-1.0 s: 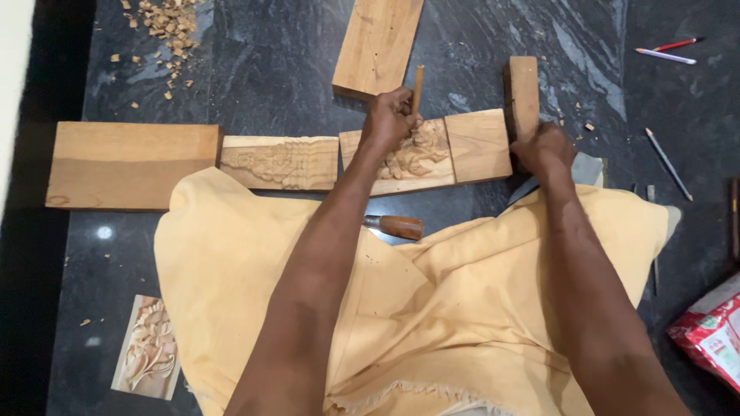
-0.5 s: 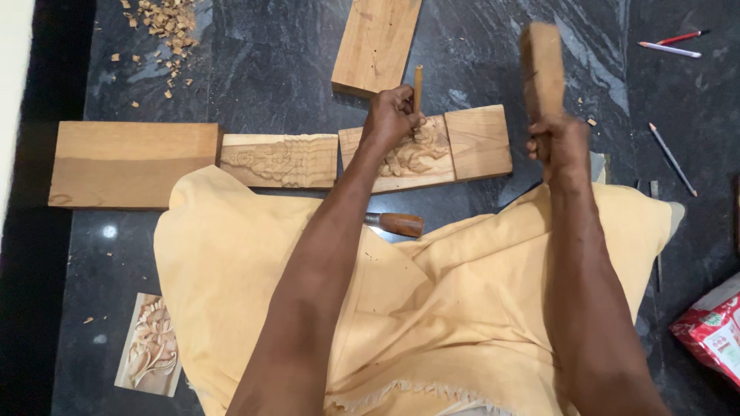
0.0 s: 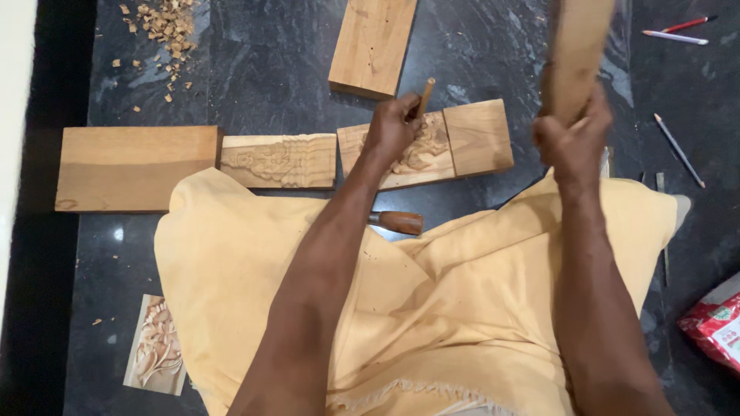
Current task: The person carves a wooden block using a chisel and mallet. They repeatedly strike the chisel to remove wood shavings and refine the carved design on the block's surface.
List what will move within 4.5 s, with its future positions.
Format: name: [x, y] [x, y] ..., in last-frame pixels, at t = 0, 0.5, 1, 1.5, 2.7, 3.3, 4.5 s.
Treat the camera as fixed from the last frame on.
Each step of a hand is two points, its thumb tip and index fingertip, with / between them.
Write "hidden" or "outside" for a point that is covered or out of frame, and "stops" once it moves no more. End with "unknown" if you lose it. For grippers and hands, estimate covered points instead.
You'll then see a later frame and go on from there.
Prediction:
wooden block mallet: [577, 55] [462, 74] [532, 61] [513, 66] [510, 70] [512, 68] [497, 67]
thin carving chisel: [423, 102] [425, 107] [393, 85] [408, 101] [393, 98] [397, 106] [393, 97]
left hand: [422, 120]/[423, 107] [423, 123]/[424, 111] [407, 103]/[404, 95] [418, 119]/[412, 104] [394, 102]/[389, 114] [407, 122]/[408, 116] [386, 106]/[400, 94]
right hand: [539, 115]/[562, 83] [485, 121]/[513, 55] [513, 120]/[564, 59] [500, 123]/[547, 61] [507, 131]/[545, 68] [502, 126]/[547, 63] [503, 125]/[534, 61]

